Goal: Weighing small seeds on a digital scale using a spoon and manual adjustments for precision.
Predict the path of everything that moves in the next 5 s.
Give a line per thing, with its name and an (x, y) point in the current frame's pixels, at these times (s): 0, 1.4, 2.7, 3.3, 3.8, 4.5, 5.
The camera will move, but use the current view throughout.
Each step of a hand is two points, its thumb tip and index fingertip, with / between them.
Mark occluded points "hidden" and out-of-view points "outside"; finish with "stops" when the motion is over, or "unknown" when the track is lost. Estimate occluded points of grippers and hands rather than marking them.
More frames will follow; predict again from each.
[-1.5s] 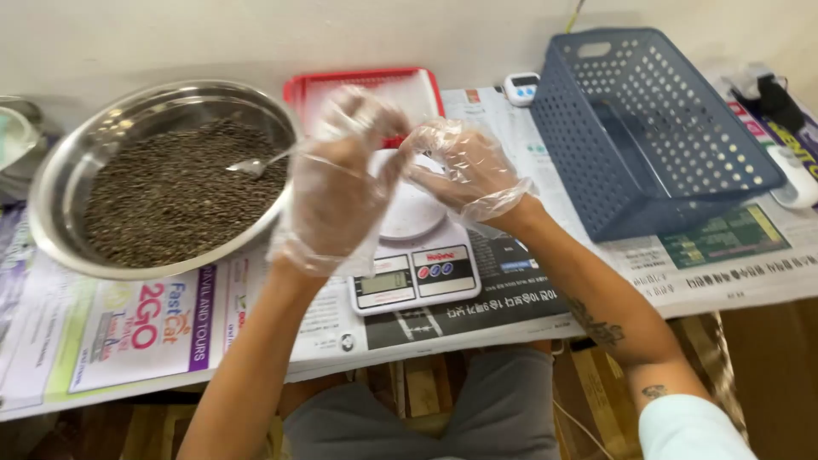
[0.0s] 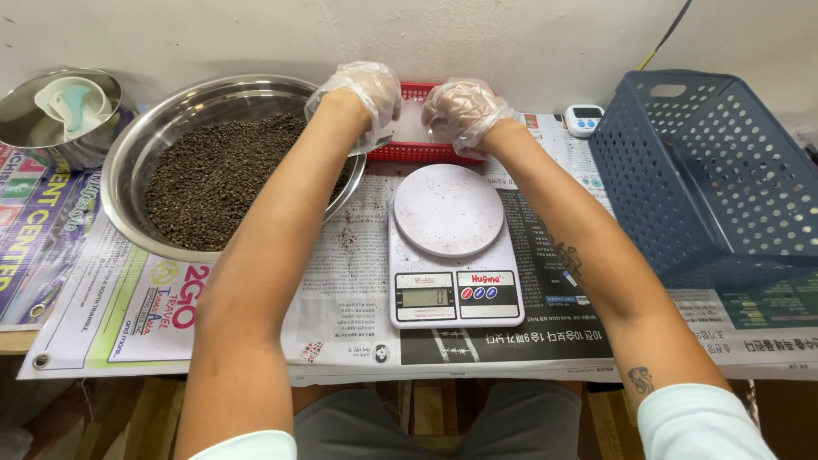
small clear plastic bag: hidden (239, 107) (247, 132) (252, 125) (248, 132) (234, 128) (232, 142)
left hand: (400, 118)/(389, 119) (242, 114)/(232, 93) (263, 103)/(232, 122) (242, 102)/(247, 117) (257, 112)/(258, 109) (224, 115)/(225, 114) (243, 145)/(252, 138)
right hand: (432, 116)/(424, 120) (234, 95)/(241, 93) (261, 98)/(281, 100) (263, 91)/(270, 83) (252, 119)/(254, 106) (248, 143)/(221, 126) (234, 136)/(214, 138)

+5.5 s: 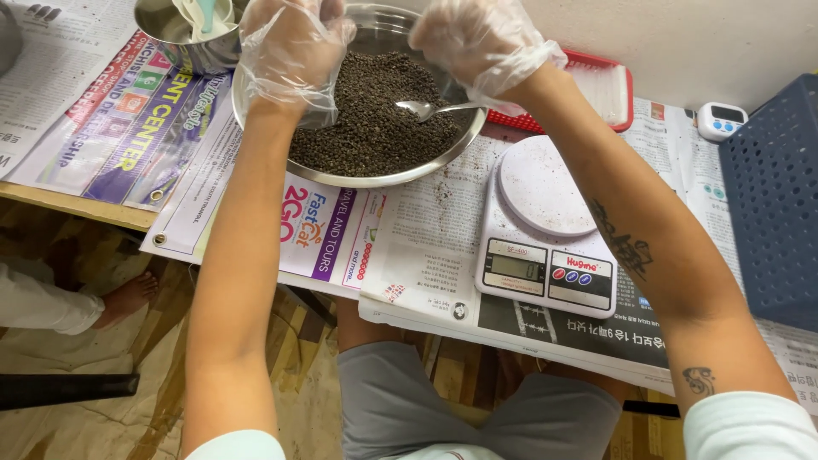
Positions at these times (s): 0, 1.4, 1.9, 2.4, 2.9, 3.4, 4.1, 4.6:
metal spoon: (441, 109) (405, 122) (434, 110) (445, 94) (447, 52) (439, 49) (454, 69) (446, 55)
small clear plastic bag: (348, 31) (338, 30) (355, 49) (357, 54) (359, 61) (360, 61) (361, 68) (362, 69)
left hand: (351, 23)/(338, 23) (335, 24)/(327, 23) (335, 56)/(349, 53) (337, 60)/(346, 58) (341, 64)/(343, 64) (351, 76)/(342, 70) (352, 77)/(343, 70) (348, 82)/(342, 73)
right hand: (422, 46)/(422, 55) (421, 94)/(424, 114) (457, 77)/(451, 93) (454, 76)/(475, 91) (463, 70)/(485, 84) (454, 56)/(469, 61) (475, 66)/(472, 70) (460, 53)/(480, 53)

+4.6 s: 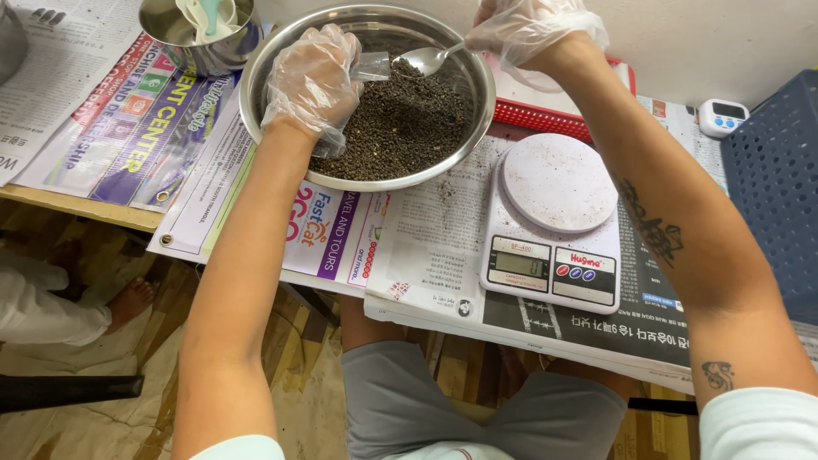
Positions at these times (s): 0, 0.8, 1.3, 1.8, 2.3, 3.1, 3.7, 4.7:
metal spoon: (447, 52) (453, 3) (441, 104) (437, 112) stops
small clear plastic bag: (364, 68) (355, 41) (354, 48) (454, 48) (599, 75) (603, 144) stops
left hand: (351, 80)/(345, 71) (315, 4)/(377, 24) (350, 12)/(381, 18) outside (597, 128)/(594, 94) (587, 162)/(587, 152) (575, 174)/(580, 158) (580, 165)/(582, 150)
right hand: (462, 50)/(481, 49) (465, 29)/(469, 33) (471, 73)/(478, 91) (472, 71)/(471, 63) (603, 114)/(611, 109) (604, 161)/(610, 146) (615, 153)/(607, 140) (597, 158)/(614, 136)

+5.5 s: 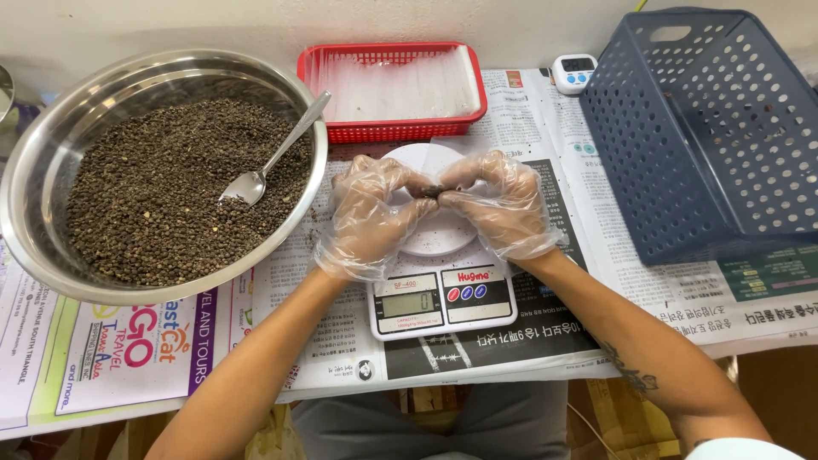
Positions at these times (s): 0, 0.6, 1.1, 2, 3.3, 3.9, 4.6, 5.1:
small clear plastic bag: (437, 172) (439, 169) (435, 172) (427, 194) (427, 194) (427, 194) (428, 178) (443, 158)
left hand: (430, 202)/(430, 190) (425, 186)/(426, 184) (430, 197)/(427, 186) (417, 179)/(395, 143) (422, 179)/(390, 147) (416, 196)/(385, 143) (419, 166)/(416, 162) (441, 194)/(434, 176)
right hand: (441, 194)/(442, 173) (445, 187)/(441, 177) (457, 172)/(454, 153) (450, 182)/(449, 164) (460, 172)/(454, 163) (440, 192)/(446, 155) (439, 201)/(437, 186) (448, 182)/(448, 164)

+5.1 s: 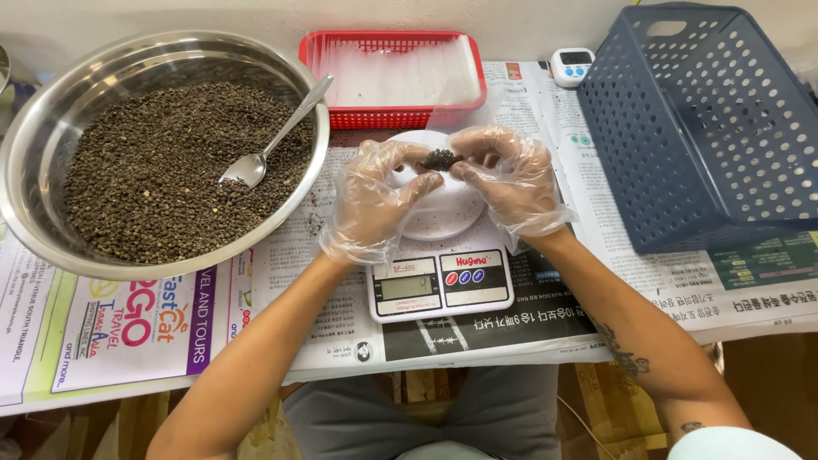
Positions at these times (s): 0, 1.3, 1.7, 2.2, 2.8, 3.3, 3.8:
left hand: (441, 174)/(435, 157) (437, 164)/(433, 156) (443, 165)/(438, 157) (440, 170)/(431, 165) (436, 156)/(432, 152) (437, 163)/(430, 158) (428, 157)/(422, 149)
right hand: (448, 164)/(448, 146) (436, 165)/(443, 161) (439, 170)/(445, 164) (436, 175)/(441, 169) (451, 145)/(457, 146) (455, 149)/(453, 141) (448, 156)/(449, 144)

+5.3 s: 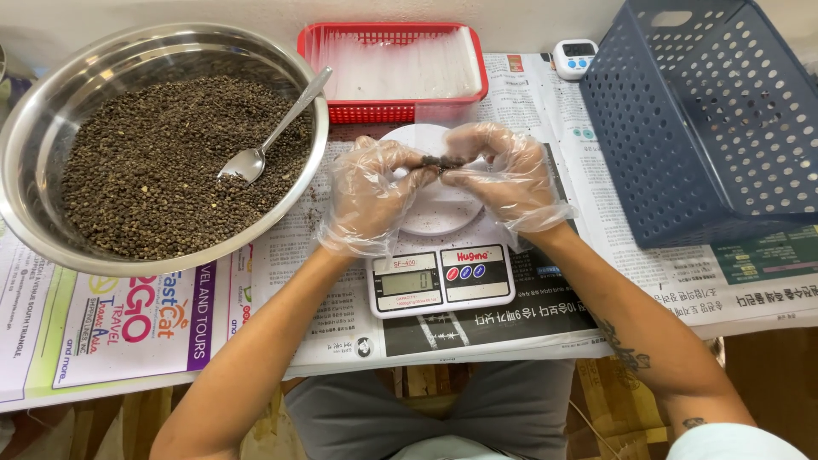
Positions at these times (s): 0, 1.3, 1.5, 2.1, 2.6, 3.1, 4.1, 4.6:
small clear plastic bag: (440, 142) (434, 147) (444, 151) (442, 149) (441, 152) (441, 151) (443, 143) (486, 122)
left hand: (436, 167)/(431, 158) (426, 156)/(424, 145) (427, 159)/(425, 146) (429, 171)/(431, 161) (425, 174)/(427, 168) (428, 176)/(427, 173) (421, 149)/(422, 153) (438, 142)/(433, 108)
right hand: (436, 170)/(451, 144) (449, 156)/(453, 145) (450, 154)/(452, 147) (455, 160)/(438, 158) (447, 176)/(441, 163) (462, 163)/(444, 151) (454, 148)/(453, 147) (503, 127)/(508, 123)

